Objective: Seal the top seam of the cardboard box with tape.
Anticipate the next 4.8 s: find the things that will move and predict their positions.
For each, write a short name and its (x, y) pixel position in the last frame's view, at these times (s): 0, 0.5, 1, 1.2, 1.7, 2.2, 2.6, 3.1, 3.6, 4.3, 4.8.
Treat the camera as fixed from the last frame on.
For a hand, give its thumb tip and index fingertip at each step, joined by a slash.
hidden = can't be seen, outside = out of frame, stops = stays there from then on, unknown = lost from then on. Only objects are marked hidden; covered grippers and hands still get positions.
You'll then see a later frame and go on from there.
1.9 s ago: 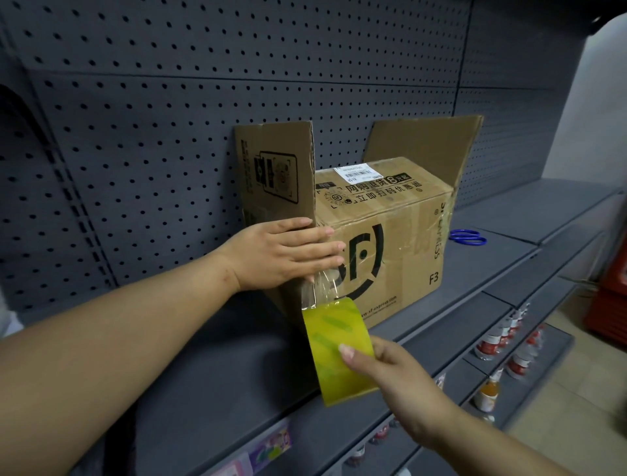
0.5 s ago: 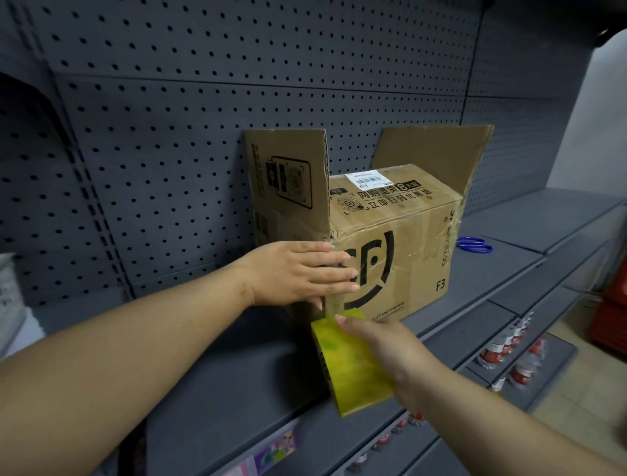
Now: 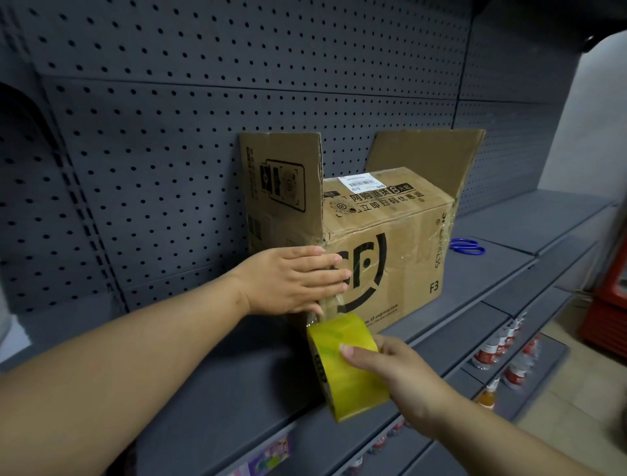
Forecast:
yellow roll of packing tape: (348, 366) (349, 358) (350, 359) (351, 359) (357, 361) (389, 355) (378, 362) (393, 357) (409, 346) stops
blue-handled scissors: (463, 246) (463, 246) (463, 246) (463, 246) (463, 246) (463, 246) (463, 246) (463, 246) (460, 249) (438, 255) (459, 233)
left hand: (321, 298)/(343, 274) (315, 294)/(340, 287) (320, 289)/(344, 249) (314, 297)/(328, 241) (336, 313)/(339, 330) (348, 320)/(364, 323) (359, 317)/(329, 329) (374, 308)/(309, 318) (500, 238)/(472, 203) (496, 234)/(472, 199) (373, 256)/(327, 248)
right hand: (341, 350)/(331, 355) (329, 329)/(325, 335) (336, 332)/(328, 334) (336, 332)/(329, 336) (342, 319)/(337, 332) (389, 295)/(382, 311) (397, 262)/(389, 273) (430, 243)/(423, 250) (467, 230)/(466, 238) (462, 253)/(462, 252) (486, 247)/(493, 238)

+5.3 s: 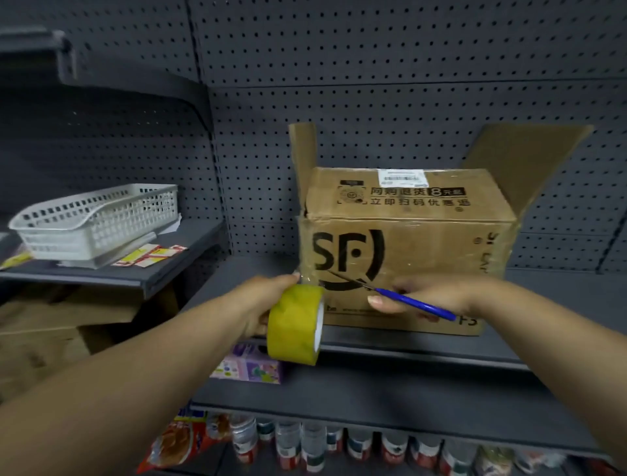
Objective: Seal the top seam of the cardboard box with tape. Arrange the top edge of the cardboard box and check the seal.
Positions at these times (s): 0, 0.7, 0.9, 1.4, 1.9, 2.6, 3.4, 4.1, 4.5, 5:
yellow roll of packing tape: (296, 324) (284, 329) (283, 333) (289, 332) (289, 331) (368, 362) (605, 305) (573, 297) (573, 276) (549, 266)
blue-handled scissors: (397, 296) (378, 282) (385, 280) (349, 282) (333, 286) (435, 285) outside stops
left hand: (302, 275)/(297, 295) (300, 288)/(301, 295) (299, 289)/(300, 295) (302, 290)/(303, 299) (305, 286)/(306, 298) (387, 307)/(389, 310) (617, 269)/(622, 279) (600, 294)/(588, 269) (600, 279)/(584, 245) (585, 284)/(589, 247)
right hand: (369, 297)/(373, 303) (345, 288)/(384, 306) (355, 287)/(392, 305) (320, 280)/(357, 305) (301, 284)/(343, 308) (418, 311)/(441, 311) outside (587, 270)/(583, 268) (605, 266)/(605, 271) (591, 284)/outside

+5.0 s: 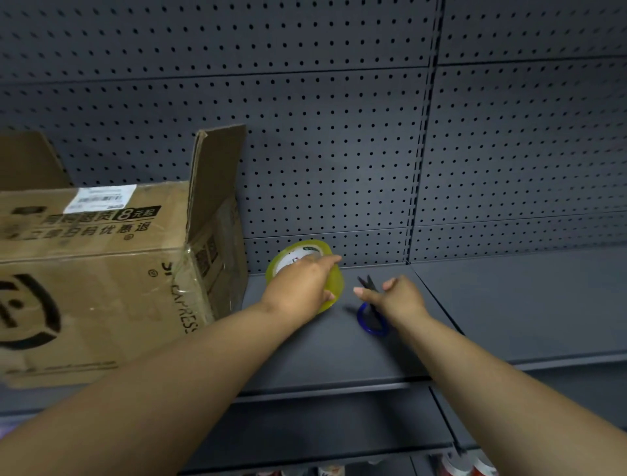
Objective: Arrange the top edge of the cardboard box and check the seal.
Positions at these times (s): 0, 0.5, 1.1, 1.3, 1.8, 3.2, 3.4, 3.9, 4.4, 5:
yellow roll of packing tape: (305, 276) (302, 301) (301, 308) (300, 311) (299, 317) stops
left hand: (330, 292)/(338, 251) (309, 321)/(334, 291) outside outside outside outside/(7, 289) (4, 318)/(9, 290) (4, 318)/(18, 292) (3, 321)/(12, 291) (1, 315)/outside
right hand: (352, 288)/(383, 289) (349, 227)/(357, 228) outside outside outside outside outside outside outside outside

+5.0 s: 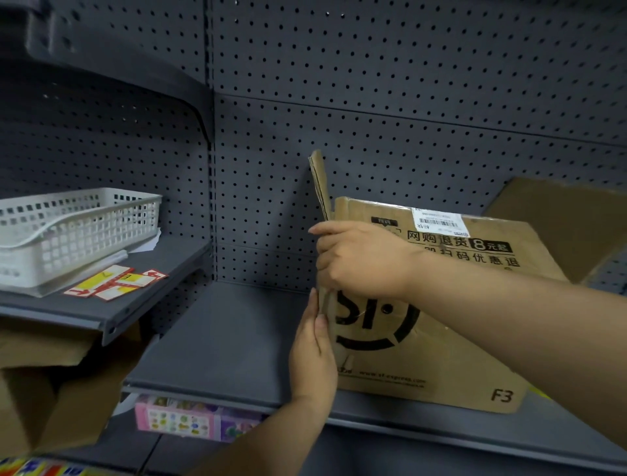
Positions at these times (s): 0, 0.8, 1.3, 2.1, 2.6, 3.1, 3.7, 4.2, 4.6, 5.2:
brown SF Express cardboard box: (433, 299) (433, 299) (433, 299) (433, 299) (436, 309) (443, 328) (447, 343) (363, 351) (328, 367) (332, 333)
left hand: (320, 313)/(316, 287) (321, 311)/(293, 281) (536, 279)/(524, 251) (542, 287)/(523, 263) (537, 290)/(524, 266) (606, 317)/(508, 278) (566, 292)/(542, 261) (299, 278)/(257, 260) (398, 322)/(272, 289) (433, 301)/(269, 246)
right hand: (327, 270)/(329, 284) (337, 277)/(306, 245) (590, 283)/(598, 279) (555, 298)/(558, 313) (567, 296)/(569, 316) (560, 277)/(568, 224) (585, 271)/(597, 222) (531, 292)/(506, 280) (472, 339)/(444, 321) (408, 320)/(397, 284)

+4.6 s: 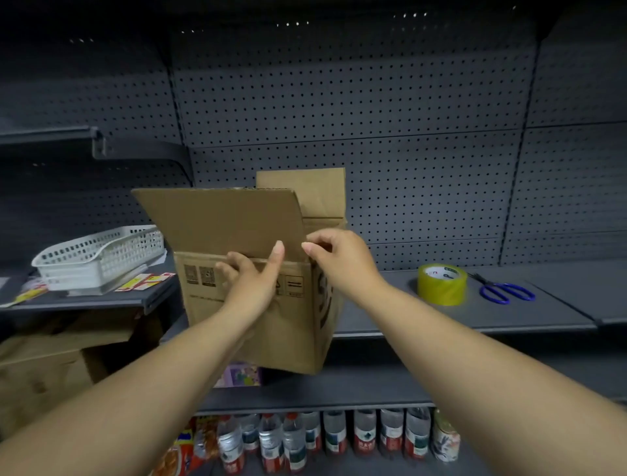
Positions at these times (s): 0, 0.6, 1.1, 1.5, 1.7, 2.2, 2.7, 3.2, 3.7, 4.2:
brown SF Express cardboard box: (266, 283) (276, 275) (300, 274) (297, 267) (296, 263) (297, 260) (304, 259) stops
left hand: (278, 242)/(231, 248) (303, 236)/(227, 229) (260, 243)/(237, 223) (233, 227)/(235, 240) (232, 223)/(232, 234) (273, 231)/(270, 202) (307, 239)/(314, 234) (305, 240)/(311, 233) (306, 236)/(313, 227) (304, 240)/(307, 224)
right hand: (302, 240)/(299, 239) (312, 256)/(309, 241) (293, 260)/(293, 248) (282, 249)/(276, 241) (277, 243)/(274, 236) (337, 229)/(339, 220) (367, 231)/(366, 230) (362, 230)/(361, 229) (365, 234)/(364, 221) (375, 223)/(359, 191)

